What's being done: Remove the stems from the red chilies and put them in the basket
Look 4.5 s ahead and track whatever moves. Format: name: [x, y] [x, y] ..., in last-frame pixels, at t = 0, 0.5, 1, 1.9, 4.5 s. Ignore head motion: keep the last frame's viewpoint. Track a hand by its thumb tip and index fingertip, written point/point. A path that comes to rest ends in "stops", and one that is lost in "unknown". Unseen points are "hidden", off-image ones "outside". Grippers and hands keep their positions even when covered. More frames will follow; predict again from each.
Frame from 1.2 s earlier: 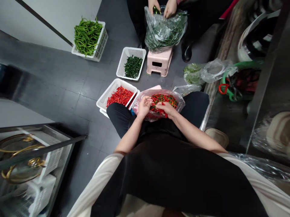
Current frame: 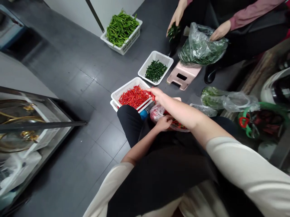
left hand: [173, 120]/[174, 118] [171, 127]/[173, 126] [164, 122]/[163, 120] [176, 120]/[179, 110] [179, 114]/[179, 116]
right hand: [144, 88]/[147, 91] [168, 104]/[167, 108] [167, 112]/[164, 109] [179, 115]/[180, 114] [178, 117]/[180, 116]

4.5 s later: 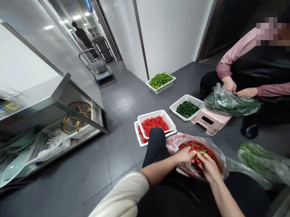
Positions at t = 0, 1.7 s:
left hand: [197, 150]/[198, 153] [197, 157]/[195, 160]

